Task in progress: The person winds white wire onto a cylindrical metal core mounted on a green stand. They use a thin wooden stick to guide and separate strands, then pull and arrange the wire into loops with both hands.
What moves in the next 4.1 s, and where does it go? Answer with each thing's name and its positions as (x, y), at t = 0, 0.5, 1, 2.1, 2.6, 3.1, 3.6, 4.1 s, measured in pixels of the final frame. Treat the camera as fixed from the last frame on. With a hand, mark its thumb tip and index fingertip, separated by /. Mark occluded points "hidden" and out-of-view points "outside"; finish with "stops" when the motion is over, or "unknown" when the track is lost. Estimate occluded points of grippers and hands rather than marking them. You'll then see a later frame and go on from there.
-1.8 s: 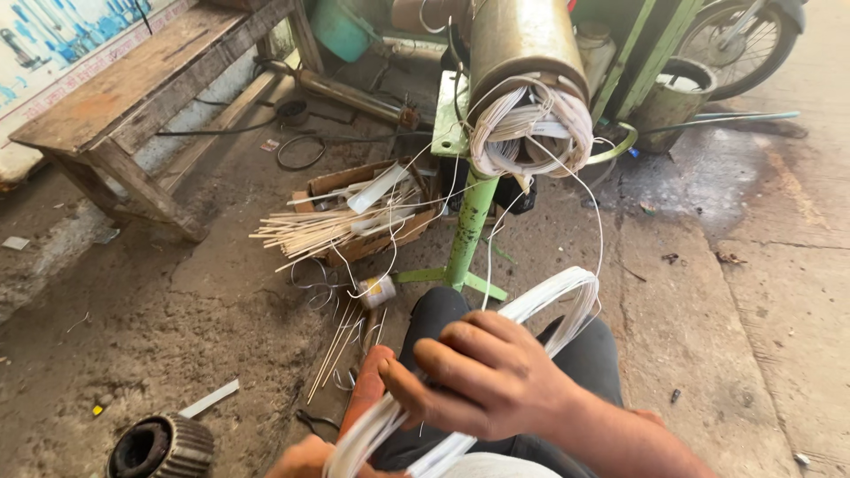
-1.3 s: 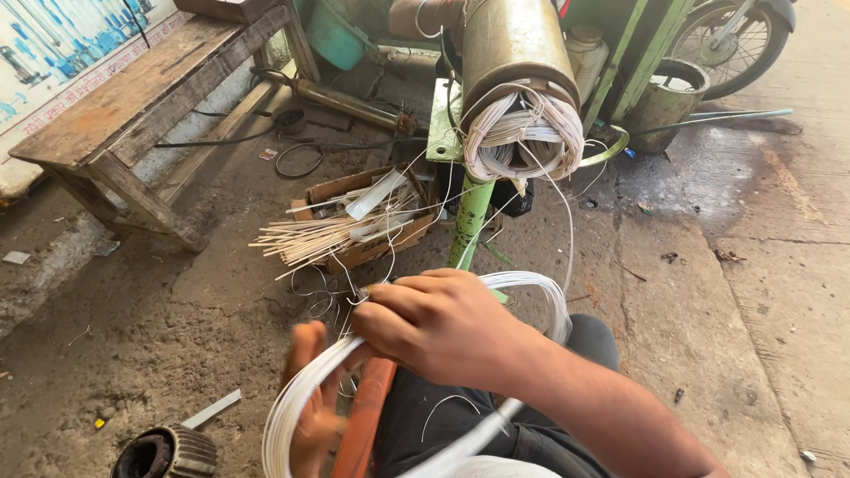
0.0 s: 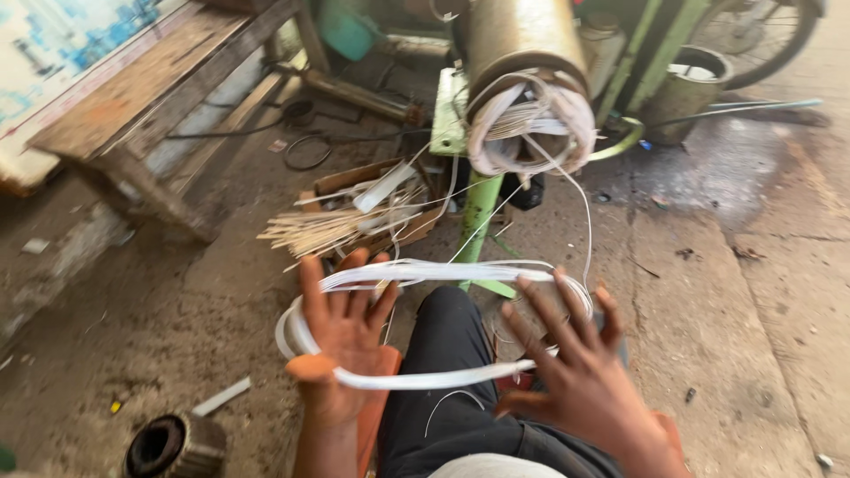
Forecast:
coil of white wire: (432, 271) (444, 280) (421, 312) (397, 361) (412, 372) (399, 289) (427, 294) (442, 309)
left hand: (303, 367)/(311, 261) (325, 340)/(376, 303) (292, 374)/(336, 386) (337, 463)/(367, 441) (331, 393)/(339, 381) (329, 370)/(347, 291) (354, 368)/(344, 280) (366, 384)/(364, 309)
right hand: (494, 410)/(505, 309) (434, 398)/(436, 371) (425, 428)/(414, 374) (428, 372)/(400, 332) (403, 363)/(399, 312) (406, 295)/(422, 279) (436, 297)/(445, 281) (451, 311)/(452, 292)

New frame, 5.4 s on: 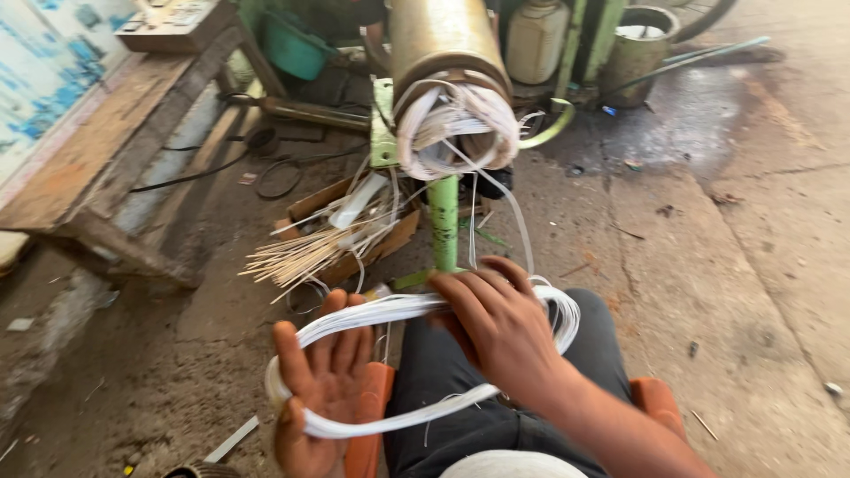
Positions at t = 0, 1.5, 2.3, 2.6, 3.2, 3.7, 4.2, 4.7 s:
coil of white wire: (405, 307) (336, 270) (322, 266) (318, 263) (323, 258) (327, 263) (332, 265) (355, 271)
left hand: (289, 398)/(281, 316) (233, 358)/(204, 265) (268, 352)/(248, 248) (266, 352)/(248, 257) (286, 340)/(256, 255) (297, 350)/(260, 259) (298, 354)/(257, 259) (293, 366)/(250, 268)
right hand: (424, 327)/(429, 290) (633, 348)/(659, 333) (545, 254)/(548, 225) (502, 172)/(483, 141) (485, 171)/(466, 141) (486, 173)/(465, 142) (477, 178)/(457, 142) (432, 170)/(445, 130)

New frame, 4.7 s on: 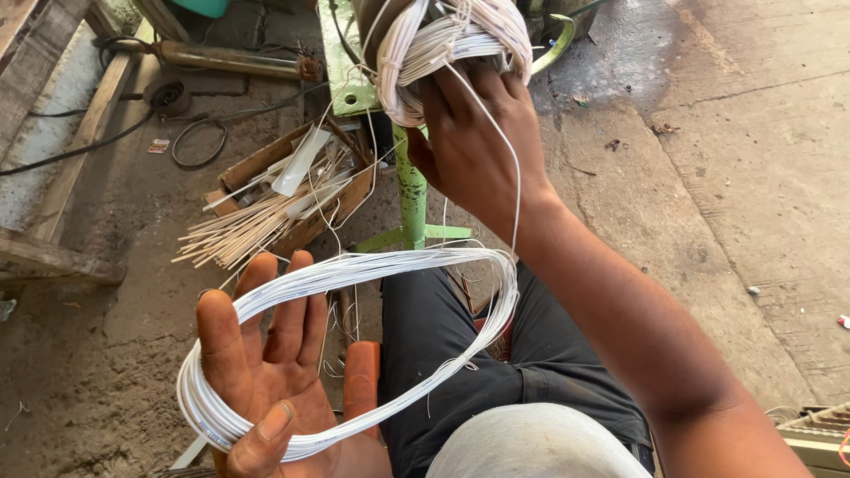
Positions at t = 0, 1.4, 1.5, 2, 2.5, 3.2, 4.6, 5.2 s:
left hand: (297, 404)/(211, 287) (291, 407)/(213, 291) (286, 408)/(210, 289) (288, 409)/(212, 292) (300, 407)/(226, 294) (300, 406)/(231, 287) (289, 409)/(236, 284) (287, 407)/(237, 280)

